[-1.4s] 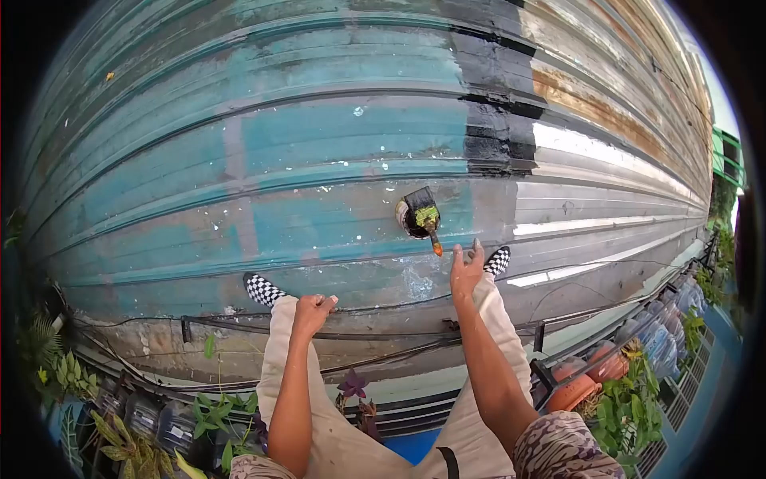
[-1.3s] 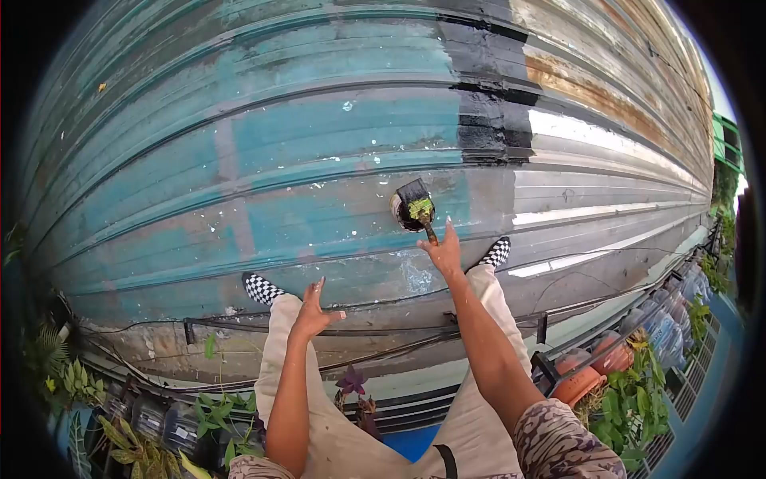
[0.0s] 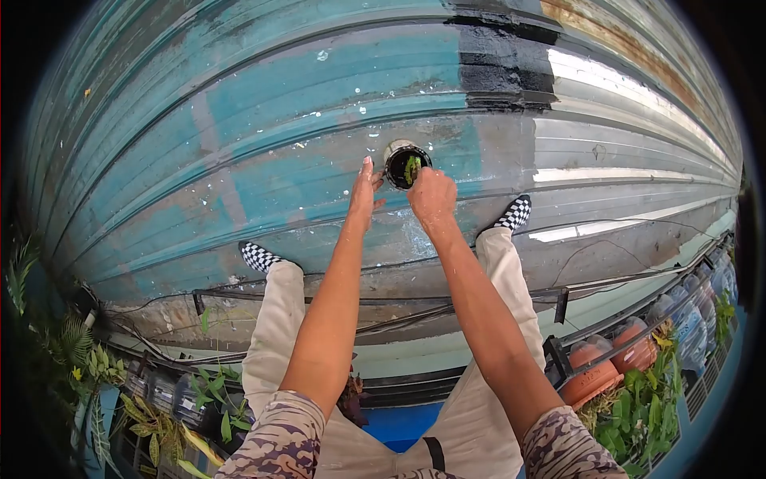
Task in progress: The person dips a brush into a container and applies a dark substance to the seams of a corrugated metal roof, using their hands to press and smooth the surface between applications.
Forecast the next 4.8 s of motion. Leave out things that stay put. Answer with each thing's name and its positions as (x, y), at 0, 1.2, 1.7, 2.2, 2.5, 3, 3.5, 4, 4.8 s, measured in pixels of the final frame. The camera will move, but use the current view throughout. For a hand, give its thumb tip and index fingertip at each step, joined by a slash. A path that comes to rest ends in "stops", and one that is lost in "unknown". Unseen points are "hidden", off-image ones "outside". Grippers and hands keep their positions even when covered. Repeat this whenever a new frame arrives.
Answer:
paintbrush with green-stained ferrule and orange-tipped handle: (413, 170) (439, 196) (440, 190) (479, 187) (553, 166) (548, 139) (529, 140) (534, 132) (529, 128)
left hand: (368, 157)/(371, 165) (360, 190)/(369, 194) (363, 201)/(376, 208) (387, 210)/(390, 217) (417, 241)/(410, 242) (442, 240)/(435, 242) unknown
right hand: (420, 183)/(423, 183) (458, 215)/(457, 210) (455, 209)/(452, 205) (492, 207)/(487, 202) (558, 188)/(555, 183) (544, 153)/(546, 151) (537, 149)/(537, 147) (534, 142)/(532, 144) (532, 140)/(530, 141)

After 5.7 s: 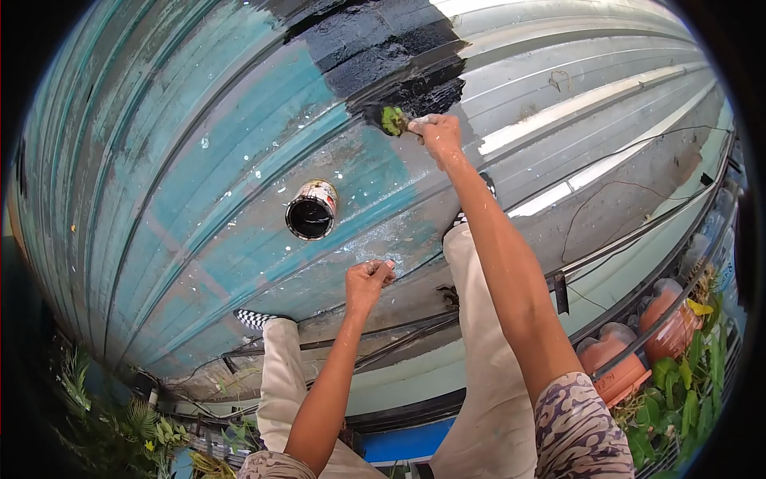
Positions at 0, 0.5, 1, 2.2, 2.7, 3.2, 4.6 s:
paintbrush with green-stained ferrule and orange-tipped handle: (393, 121) (423, 109) (433, 102) (398, 113) (384, 133) (418, 102) (412, 107)
left hand: (388, 264)/(390, 268) (338, 178)/(331, 164) (348, 151)/(336, 121) (335, 158)/(337, 122) stops
right hand: (413, 126)/(414, 127) (435, 119)/(435, 122) (443, 115)/(445, 115) (421, 121)/(421, 126) (409, 133)/(412, 137) (442, 107)/(445, 104) (436, 111)/(439, 110)

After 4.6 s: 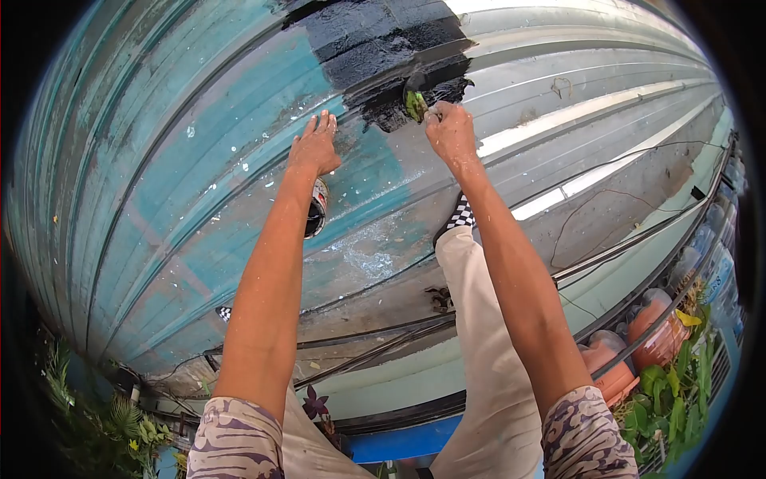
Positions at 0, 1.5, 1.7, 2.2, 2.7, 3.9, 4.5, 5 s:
paintbrush with green-stained ferrule and orange-tipped handle: (415, 104) (412, 87) (398, 91) (379, 80) (470, 57) (465, 81) (440, 98) (435, 128)
right hand: (441, 110)/(443, 109) (425, 100)/(428, 101) (427, 90)/(429, 93) (410, 88)/(412, 88) (472, 70)/(476, 69) (481, 96)/(483, 94) (457, 117)/(457, 117) (446, 145)/(448, 140)

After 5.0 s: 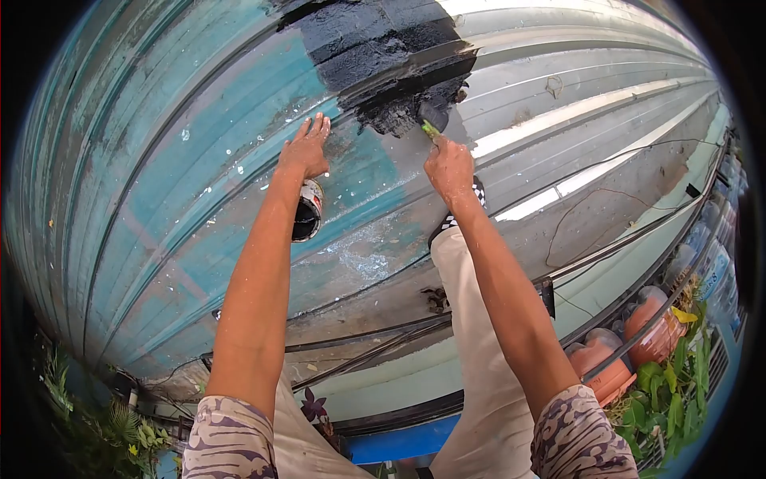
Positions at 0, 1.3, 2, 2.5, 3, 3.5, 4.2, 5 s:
paintbrush with green-stained ferrule and orange-tipped handle: (430, 129) (274, 228) hidden hidden (282, 230) (288, 228) (297, 224) (290, 236)
left hand: (323, 167)/(329, 119) (248, 234)/(275, 229) (439, 225)/(423, 190) (373, 238)/(351, 217) (424, 206)/(409, 175) (453, 205)/(435, 171) (318, 278)/(296, 271) (303, 253)/(318, 253)
right hand: (440, 146)/(442, 142) (283, 240)/(290, 236) (276, 256)/(278, 240) (289, 262)/(290, 247) (293, 255)/(293, 243) (291, 241)/(292, 229) (316, 235)/(322, 228) (336, 248)/(341, 240)

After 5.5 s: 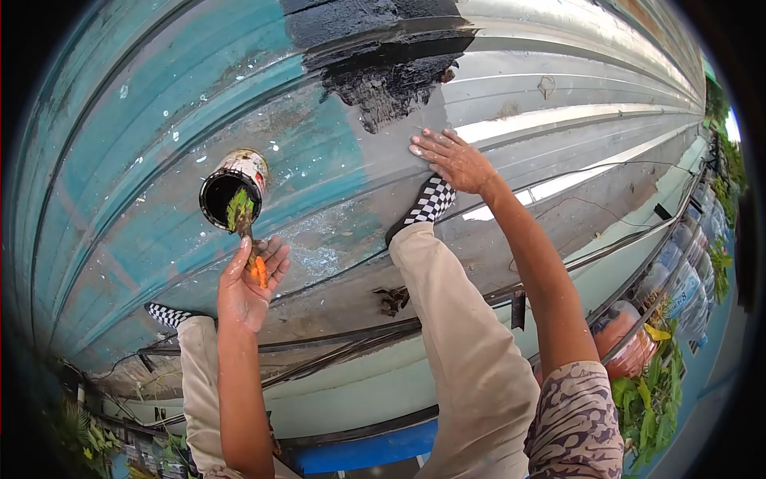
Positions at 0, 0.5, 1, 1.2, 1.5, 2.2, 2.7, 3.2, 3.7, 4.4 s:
paintbrush with green-stained ferrule and orange-tipped handle: (241, 211) (244, 211) (246, 213) (245, 212) (246, 212) (244, 213) (244, 215) (240, 217) (236, 219) (230, 224)
right hand: (437, 164)/(421, 143) (462, 147)/(455, 128) (475, 134)/(479, 120) (490, 138)/(495, 122) (462, 139)/(469, 114) (424, 146)/(418, 120) (444, 159)/(437, 140) (471, 138)/(482, 124) (316, 209)/(315, 174) (309, 228)/(313, 217)

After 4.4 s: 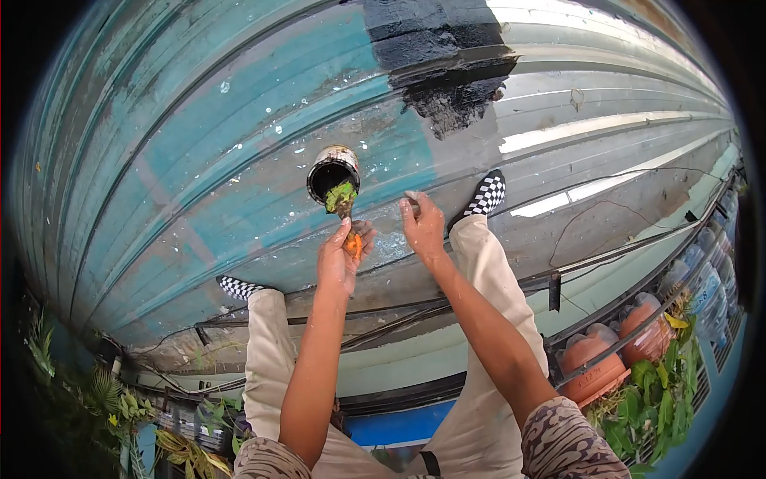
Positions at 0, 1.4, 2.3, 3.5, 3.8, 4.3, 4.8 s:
paintbrush with green-stained ferrule and orange-tipped handle: (341, 198) (323, 177) (362, 206) (516, 140) (481, 157) (461, 149) (443, 148)
left hand: (345, 219)/(358, 223) (282, 182)/(295, 180) unknown
right hand: (398, 207)/(400, 200) (332, 189)/(342, 181) (391, 217)/(393, 220) (524, 157)/(526, 155) (494, 169)/(497, 166) (479, 159)/(480, 163) (464, 149)/(469, 153)

